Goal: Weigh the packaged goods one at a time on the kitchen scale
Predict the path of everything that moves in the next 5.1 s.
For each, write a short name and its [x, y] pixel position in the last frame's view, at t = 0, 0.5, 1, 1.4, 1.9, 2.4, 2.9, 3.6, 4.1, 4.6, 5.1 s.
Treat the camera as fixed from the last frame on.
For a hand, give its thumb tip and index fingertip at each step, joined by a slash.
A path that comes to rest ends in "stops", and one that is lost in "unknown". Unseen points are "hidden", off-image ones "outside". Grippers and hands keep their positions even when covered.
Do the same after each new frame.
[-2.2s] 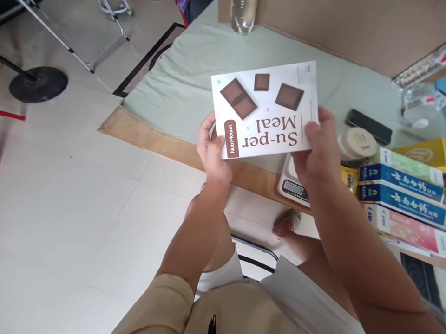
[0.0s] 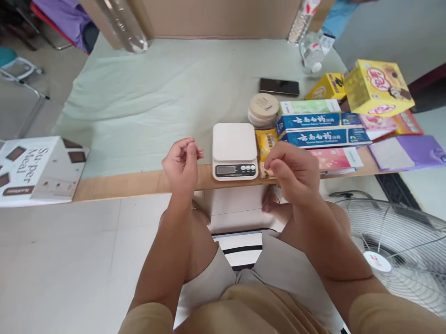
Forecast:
clear-wrapped pastry snack: [269, 170] [269, 170] [269, 170] [274, 168] [280, 185] [241, 148] [238, 148] [225, 145] [153, 166] [169, 167] [169, 165]
left hand: [193, 140]/[195, 142] [304, 149]/[301, 140] [279, 162]/[275, 158] [268, 173]/[270, 166] [266, 187]/[272, 184] [235, 156]/[234, 141] [228, 160]/[224, 144] [218, 156]/[213, 144] [155, 178]/[139, 178] [175, 179]/[159, 176] [256, 160]/[259, 158]

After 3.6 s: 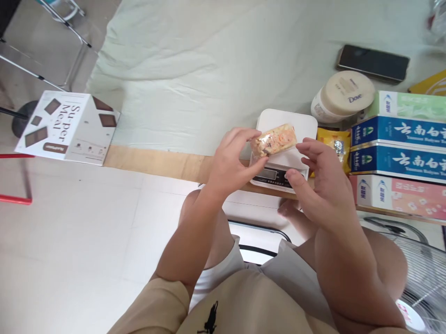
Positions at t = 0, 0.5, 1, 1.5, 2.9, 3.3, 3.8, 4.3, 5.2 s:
clear-wrapped pastry snack: [275, 141] [181, 147] [198, 151] [199, 150] [199, 150] [199, 150] [199, 150] [199, 144] [209, 142]
yellow snack packet: [335, 147] [335, 147] [335, 147] [335, 147] [349, 139] [293, 129] [291, 139] [284, 138] [236, 149]
left hand: [261, 155]/[260, 137] [181, 162]/[165, 160] [202, 167]/[186, 161] [314, 172]/[318, 170] [330, 157]/[346, 121] [295, 149]/[283, 114] [276, 149]/[267, 117] [213, 145]/[200, 128] [200, 149]/[201, 142]
right hand: [285, 171]/[292, 149] [261, 179]/[264, 154] [273, 185]/[278, 159] [315, 191]/[315, 167] [328, 194]/[329, 165] [318, 188]/[317, 161] [293, 176]/[305, 151] [273, 158]/[286, 132] [242, 169]/[239, 150]

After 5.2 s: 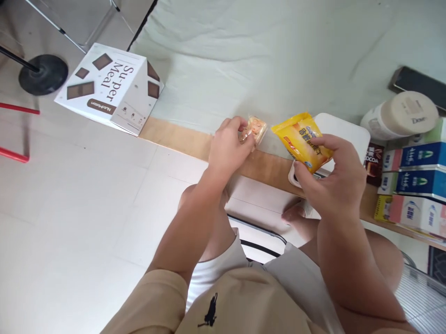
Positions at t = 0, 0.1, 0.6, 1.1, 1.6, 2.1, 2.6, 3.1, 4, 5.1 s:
clear-wrapped pastry snack: [254, 131] [250, 127] [234, 118] [246, 125] [248, 123] stops
yellow snack packet: [302, 141] [287, 143] [259, 141] [254, 149] [258, 135] stops
brown cocoa packet: [374, 163] [374, 163] [374, 163] [374, 163] [374, 163] [371, 153] [362, 171] [343, 188] [364, 167] [322, 150]
left hand: [246, 136]/[248, 129] [242, 134]/[245, 126] [232, 130]/[230, 115] [245, 135]/[242, 119] [259, 128]/[243, 110] [376, 178]/[381, 167] [382, 177]/[392, 161] [366, 187]/[372, 176] [385, 167]/[385, 145] [319, 143]/[322, 140]
right hand: [300, 163]/[305, 143] [287, 164]/[289, 145] [255, 154]/[261, 140] [246, 155]/[255, 131] [277, 175]/[277, 149] [352, 180]/[365, 156] [346, 192]/[359, 168] [336, 213]/[336, 186] [385, 191]/[361, 179] [328, 171]/[333, 153]

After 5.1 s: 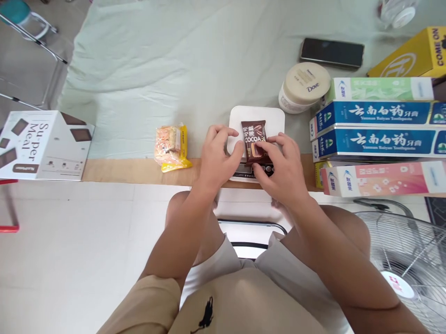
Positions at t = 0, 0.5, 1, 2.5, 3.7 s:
clear-wrapped pastry snack: [168, 145] [168, 145] hidden [197, 137] [198, 138]
yellow snack packet: [179, 151] [179, 151] hidden [209, 143] [210, 145]
brown cocoa packet: [255, 142] [256, 147] [256, 138] [230, 134] [220, 133]
left hand: [236, 141]/[237, 137] [130, 139]/[134, 134] unknown
right hand: [256, 162]/[254, 145] [250, 165]/[251, 148] [264, 154]/[251, 134] [234, 144]/[219, 140] [224, 151]/[221, 153]

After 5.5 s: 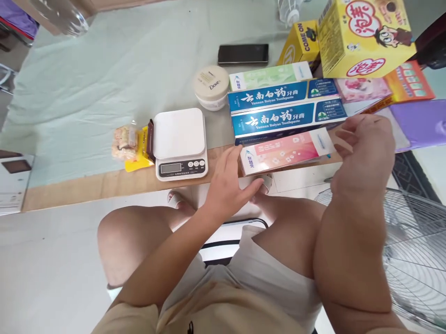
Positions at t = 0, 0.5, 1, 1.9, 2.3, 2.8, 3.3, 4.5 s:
pink toothpaste box: [287, 151] [232, 131] [175, 135] [177, 135] [176, 135] [99, 194] [125, 188] [121, 177]
left hand: [258, 177]/[243, 146] [194, 181]/[163, 151] [173, 171]/[143, 167] [169, 200]/[161, 171] [163, 203]/[150, 167] outside/[47, 182] [71, 192]/[77, 191] [66, 184]/[62, 178]
right hand: [357, 124]/[342, 125] [293, 157]/[297, 132] [180, 167]/[176, 147] [173, 170]/[173, 147] [182, 166]/[177, 155] [121, 215]/[99, 220] [130, 197]/[125, 201] [145, 188]/[145, 191]

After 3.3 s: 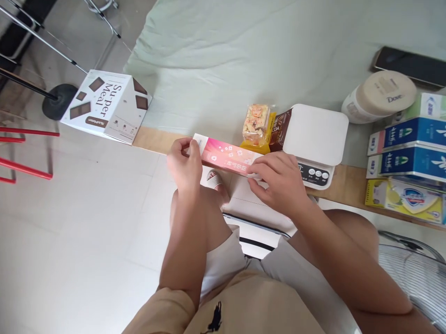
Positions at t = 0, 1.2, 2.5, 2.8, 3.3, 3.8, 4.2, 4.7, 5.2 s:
pink toothpaste box: [229, 158] [240, 147] [237, 142] stops
yellow and white soap box: [406, 199] [406, 199] [396, 199] [371, 205] [322, 130] [328, 133] [326, 136] [357, 133] hidden
left hand: [191, 142]/[195, 144] [201, 135]/[197, 127] [387, 214]/[380, 191] [372, 224]/[358, 198] [326, 148]/[312, 123] [314, 148]/[316, 122] [313, 156]/[316, 137] [328, 160]/[341, 145] [213, 104]/[216, 107]
right hand: [253, 172]/[249, 175] [269, 170]/[265, 173] outside outside [334, 154]/[345, 134] [336, 153]/[354, 130] [331, 157]/[345, 131] [372, 143]/[394, 123] unknown

